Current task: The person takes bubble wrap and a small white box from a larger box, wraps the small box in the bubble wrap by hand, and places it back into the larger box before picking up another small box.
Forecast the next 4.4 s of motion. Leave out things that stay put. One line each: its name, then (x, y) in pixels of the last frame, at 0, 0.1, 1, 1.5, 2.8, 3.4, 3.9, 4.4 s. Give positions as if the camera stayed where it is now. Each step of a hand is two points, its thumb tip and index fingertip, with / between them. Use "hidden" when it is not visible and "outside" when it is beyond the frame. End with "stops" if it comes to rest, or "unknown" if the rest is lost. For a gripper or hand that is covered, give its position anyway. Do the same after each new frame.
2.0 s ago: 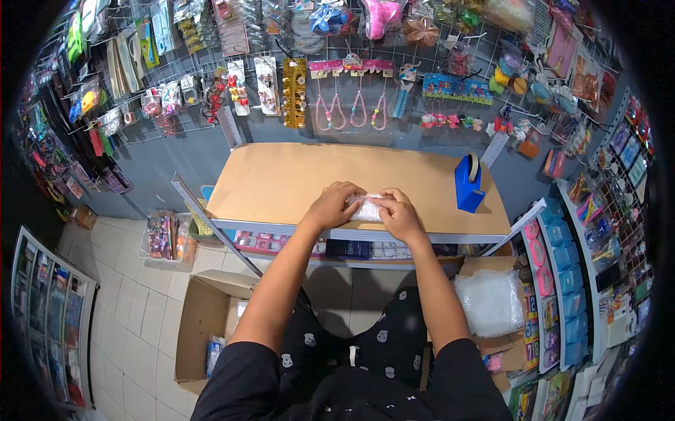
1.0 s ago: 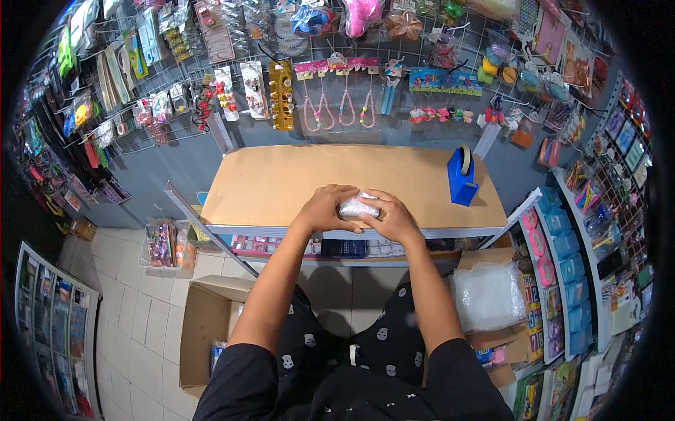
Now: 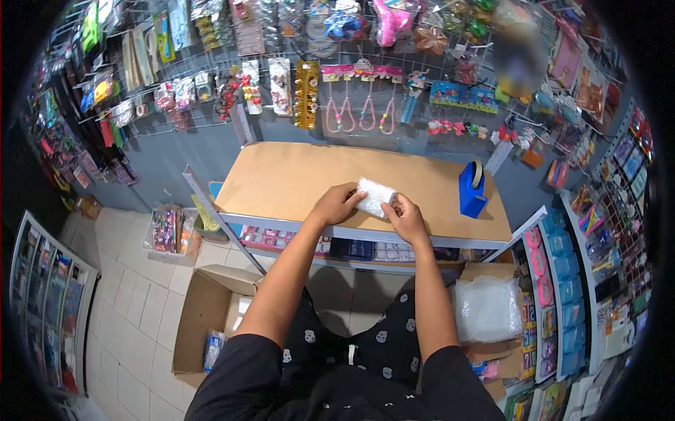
small white box in bubble wrap: (374, 198) (371, 194) (199, 330) (247, 368) (240, 376) (240, 376) hidden hidden
left hand: (365, 193)/(361, 197) (362, 190)/(357, 192) (196, 336)/(208, 339) (251, 370)/(252, 383) (252, 316)/(252, 320) (254, 327)/(256, 330) (246, 275)/(240, 266) (331, 222)/(330, 203)

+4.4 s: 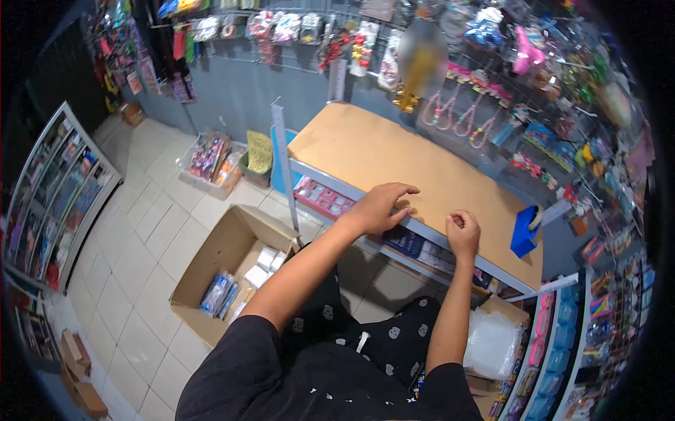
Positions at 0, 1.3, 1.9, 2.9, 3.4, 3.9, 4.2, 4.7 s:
left hand: (410, 211)/(414, 192) (433, 202)/(426, 181) (432, 201)/(426, 181) unknown
right hand: (449, 217)/(452, 216) (459, 220)/(466, 211) (462, 241)/(466, 236) (474, 339)/(485, 342) (481, 341)/(487, 341) (470, 330)/(479, 331) (472, 332)/(473, 334) (509, 344)/(510, 344)

